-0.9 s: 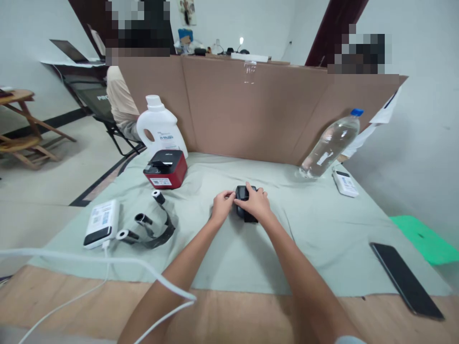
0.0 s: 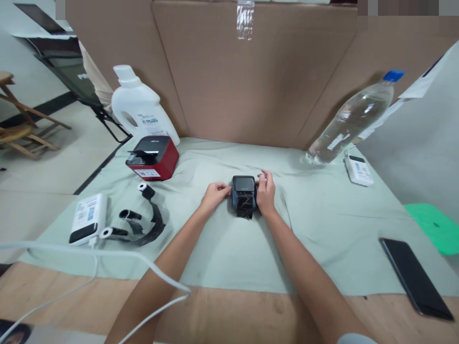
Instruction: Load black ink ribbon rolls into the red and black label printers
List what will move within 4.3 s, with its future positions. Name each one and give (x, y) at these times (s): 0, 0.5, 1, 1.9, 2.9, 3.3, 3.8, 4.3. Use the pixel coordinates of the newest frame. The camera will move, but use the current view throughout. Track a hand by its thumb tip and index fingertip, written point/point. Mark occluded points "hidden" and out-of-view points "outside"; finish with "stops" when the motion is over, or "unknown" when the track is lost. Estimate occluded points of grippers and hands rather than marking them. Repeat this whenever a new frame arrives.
black ink ribbon roll: (113, 233) (113, 233) (113, 233) (113, 233) (113, 233) (113, 233) (89, 228) (230, 175)
black ink ribbon roll: hidden hidden hidden (245, 187) (159, 185) (161, 186) stops
right hand: (263, 175)/(260, 171) (263, 176)/(262, 171) (258, 179)/(254, 175) (249, 180)/(250, 180) (155, 183)/(155, 176) (134, 194)/(140, 185) (89, 231)/(95, 223) (235, 175)/(233, 167)

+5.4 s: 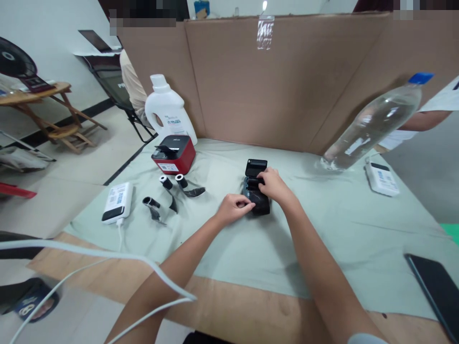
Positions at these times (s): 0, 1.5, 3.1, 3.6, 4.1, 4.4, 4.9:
black label printer: (257, 194) (253, 198) (333, 189) stops
red label printer: (174, 154) (174, 154) (176, 153) (180, 150) (259, 174) (261, 184) (261, 189)
left hand: (253, 204)/(250, 208) (250, 204)/(246, 210) (146, 143)/(146, 139) (161, 149)/(165, 144) (236, 178)/(238, 167) (242, 186)/(244, 180) (244, 184)/(236, 191)
right hand: (261, 184)/(257, 178) (252, 186)/(254, 178) (185, 165)/(189, 153) (171, 160)/(181, 141) unknown

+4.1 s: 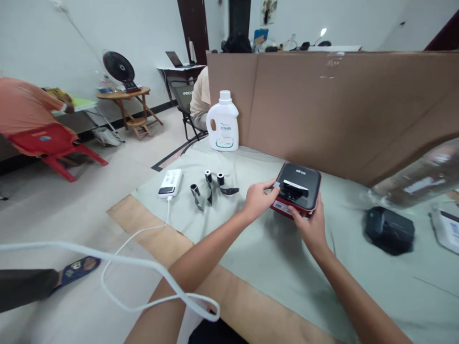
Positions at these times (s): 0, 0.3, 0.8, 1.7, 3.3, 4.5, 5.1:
red label printer: (297, 190) (300, 199) (299, 203) (294, 199) (287, 191) (300, 197) (302, 198)
black ink ribbon roll: (221, 179) (221, 179) (221, 179) (221, 179) (228, 175) (293, 197) hidden
black ink ribbon roll: hidden hidden hidden (296, 194) hidden (243, 172) (243, 172)
left hand: (276, 187)/(280, 178) (280, 197)/(282, 192) (281, 195)/(272, 200) (276, 194)/(268, 205) (276, 196)/(273, 203) (281, 218)/(291, 205) (283, 215)/(295, 215)

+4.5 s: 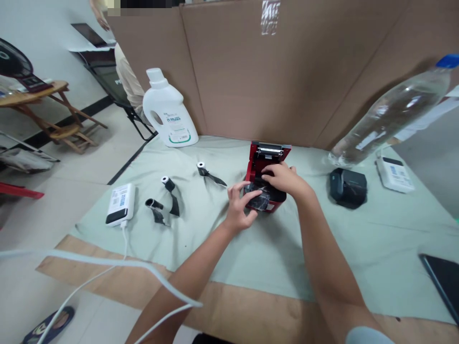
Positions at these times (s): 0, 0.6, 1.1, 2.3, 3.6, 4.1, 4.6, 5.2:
black label printer: (348, 187) (348, 187) (348, 187) (348, 187) (348, 187) (348, 187) (329, 184) (250, 179)
red label printer: (266, 183) (266, 184) (267, 183) (264, 184) (170, 154) stops
black ink ribbon roll: (202, 169) (202, 169) (202, 169) (185, 187) stops
left hand: (254, 208)/(260, 192) (254, 205)/(265, 203) (252, 197)/(250, 176) (183, 190)/(192, 191) (154, 150)/(155, 142) (219, 166)/(227, 157) (299, 253)/(301, 229) (291, 243)/(286, 246)
right hand: (265, 176)/(262, 177) (277, 178)/(272, 172) (274, 183)/(277, 158) (276, 182)/(278, 157) unknown

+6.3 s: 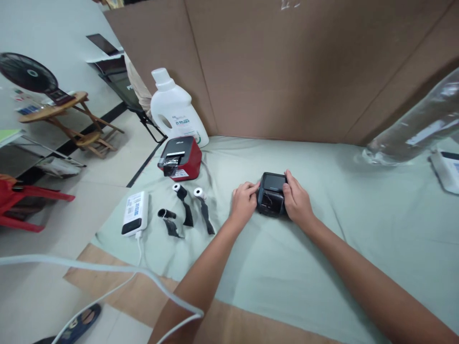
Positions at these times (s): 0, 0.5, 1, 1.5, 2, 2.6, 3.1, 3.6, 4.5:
right hand: (285, 183)/(285, 169) (285, 184)/(286, 168) (284, 183)/(286, 169) (286, 183)/(288, 170) (286, 183)/(288, 170) (285, 183)/(287, 169) (288, 191)/(286, 172) (288, 195)/(290, 174) (286, 198)/(289, 176)

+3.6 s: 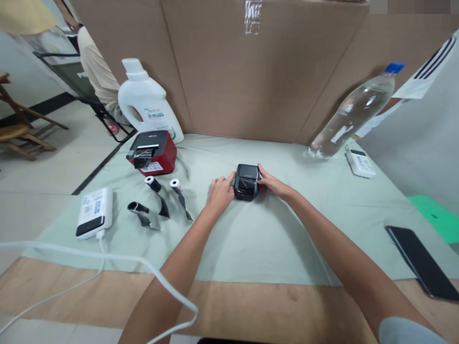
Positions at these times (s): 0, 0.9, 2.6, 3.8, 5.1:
black label printer: (247, 182) (245, 182) (240, 181) (228, 184) (203, 183)
right hand: (257, 181)/(259, 166) (255, 183)/(257, 166) (257, 179)/(260, 167) (256, 169)/(256, 162) (230, 140)/(234, 134)

